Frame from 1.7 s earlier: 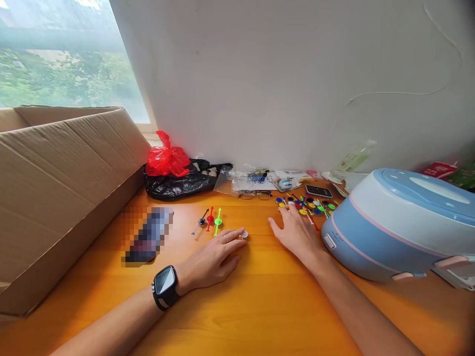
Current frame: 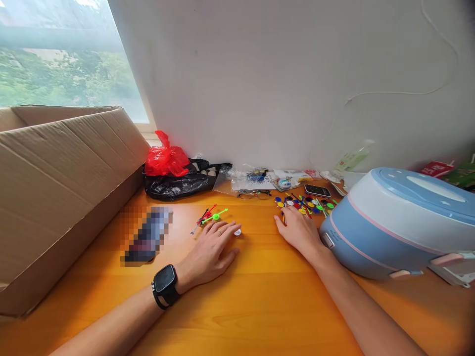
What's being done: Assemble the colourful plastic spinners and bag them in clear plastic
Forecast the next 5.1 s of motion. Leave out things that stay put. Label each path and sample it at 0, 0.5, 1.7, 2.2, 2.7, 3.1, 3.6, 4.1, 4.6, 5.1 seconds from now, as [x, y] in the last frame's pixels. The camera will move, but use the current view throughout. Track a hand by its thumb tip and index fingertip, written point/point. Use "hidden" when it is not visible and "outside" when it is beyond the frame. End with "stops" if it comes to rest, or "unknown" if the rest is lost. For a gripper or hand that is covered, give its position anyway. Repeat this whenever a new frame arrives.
white spinner disc: [237, 232] [235, 242] [235, 239] [233, 233] [234, 234] [235, 236] [234, 237] [238, 240] [234, 231] [233, 229]
white spinner arrow: hidden hidden [260, 206] [241, 221] [231, 234] [231, 237] [234, 238] [238, 241] [233, 232] [234, 231]
left hand: [236, 249]/[243, 233] [235, 244]/[240, 246] [236, 242]/[240, 240] [244, 240]/[242, 232] [246, 241]/[246, 234] [241, 238]/[243, 236] [236, 241]/[241, 240] [242, 239]/[244, 235] [233, 233]/[235, 225] [233, 230]/[234, 225]
right hand: [279, 216]/[283, 217] [288, 216]/[284, 216] [261, 214]/[263, 206] [249, 225]/[245, 221] [241, 233]/[239, 233] [243, 238]/[239, 237] [244, 241]/[240, 239] [244, 237]/[243, 231] [244, 230]/[241, 230] [251, 230]/[247, 226]

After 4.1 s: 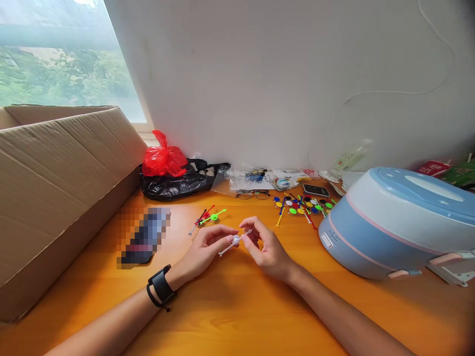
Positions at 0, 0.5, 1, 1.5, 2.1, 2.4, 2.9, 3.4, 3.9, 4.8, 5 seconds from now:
white spinner disc: [236, 240] [232, 232] [230, 230] [230, 230] [235, 237] [234, 239] [235, 249] [233, 249] [237, 241] hidden hidden
white spinner arrow: [235, 241] [230, 233] [231, 232] [230, 231] [235, 238] [234, 239] [236, 249] [234, 249] [235, 236] hidden hidden
left hand: [240, 239]/[242, 235] [231, 233]/[232, 225] [231, 231]/[232, 226] [230, 230]/[233, 225] [236, 237]/[238, 231] [237, 236]/[239, 234] [224, 234]/[226, 231] [205, 219]/[202, 204] [219, 231]/[226, 214] [230, 242]/[237, 226] [228, 239]/[231, 221]
right hand: [242, 237]/[241, 231] [242, 231]/[238, 230] [249, 231]/[245, 226] [258, 220]/[262, 249] [250, 225]/[248, 233] [242, 232]/[243, 237] [233, 240]/[236, 241] [231, 247]/[234, 245] [236, 245]/[236, 244] [237, 251]/[226, 235] [238, 246]/[230, 236]

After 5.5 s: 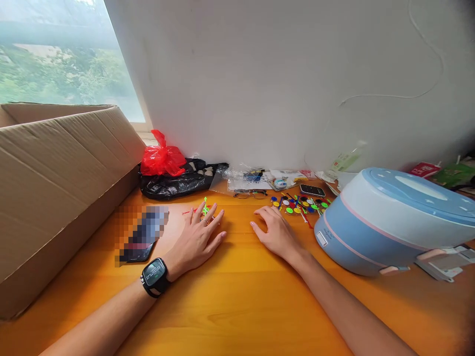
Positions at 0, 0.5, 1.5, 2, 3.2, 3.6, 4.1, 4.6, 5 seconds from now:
yellow spinner disc: [276, 204] [266, 213] [239, 236] [239, 238] [239, 243] stops
yellow spinner arrow: [276, 215] [276, 215] [276, 215] [277, 222] [266, 217] [256, 212] [252, 223] [240, 234] [238, 236]
left hand: [223, 233]/[224, 213] [243, 286]/[254, 252] [233, 253]/[232, 263] [232, 248]/[241, 248] [233, 251]/[242, 248] [233, 252]/[240, 246] [231, 248]/[239, 233] [228, 236]/[232, 239] [226, 239]/[228, 246]
right hand: [254, 221]/[253, 216] [266, 215]/[270, 206] [243, 281]/[234, 246] [281, 215]/[278, 219] [272, 214]/[272, 217] [255, 217]/[252, 216] [249, 225]/[247, 225] [242, 234]/[241, 229] [243, 235]/[247, 238]

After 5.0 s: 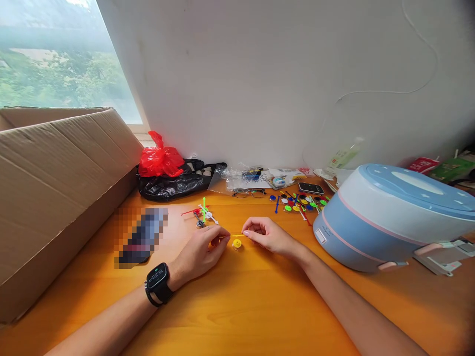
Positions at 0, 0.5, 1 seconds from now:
left hand: [225, 239]/[227, 246] [226, 244]/[230, 252] [233, 249]/[240, 255]

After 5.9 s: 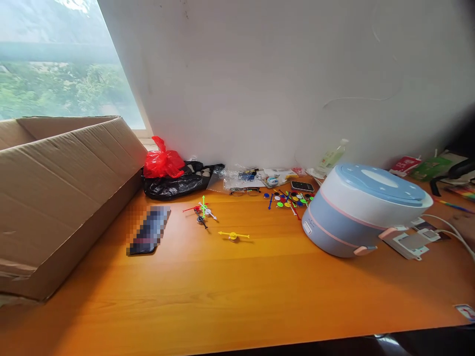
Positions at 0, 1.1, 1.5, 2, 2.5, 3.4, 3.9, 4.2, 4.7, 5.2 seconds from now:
yellow spinner disc: [233, 236] [232, 232] [225, 209] [214, 209] stops
yellow spinner arrow: [234, 235] [229, 231] [224, 208] [215, 209] stops
blue spinner disc: [266, 196] [266, 196] [266, 196] [266, 196] [253, 212] [226, 244] [230, 244] stops
blue spinner arrow: [270, 201] [270, 201] [270, 201] [270, 201] hidden hidden hidden [253, 215] [242, 207] [242, 213]

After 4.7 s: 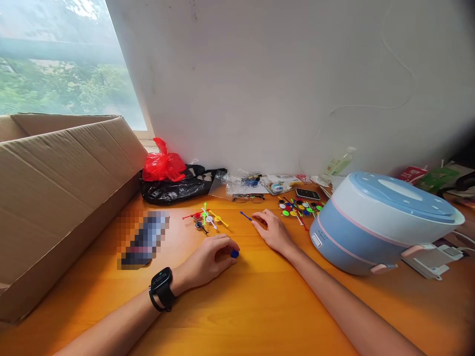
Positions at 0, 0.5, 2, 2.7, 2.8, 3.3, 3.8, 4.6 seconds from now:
blue spinner disc: [235, 254] [236, 255] [234, 248] [232, 247] [232, 248] [233, 248] [235, 248] [228, 239]
blue spinner arrow: [246, 217] [247, 223] [237, 247] [230, 249] [230, 250] [230, 248] [235, 247] [228, 237]
left hand: [235, 258]/[237, 258] [240, 261]/[241, 255] [245, 254]/[243, 248] [235, 250]/[239, 248] [235, 250]/[240, 248] [236, 250]/[243, 246] [236, 244]/[236, 242] [229, 237]/[229, 231]
right hand: [254, 221]/[251, 218] [253, 226]/[249, 227] [238, 250]/[236, 249] [242, 252]/[239, 254] [242, 251]/[239, 254] [242, 251]/[241, 255] [242, 246]/[242, 247] [257, 244]/[262, 266]

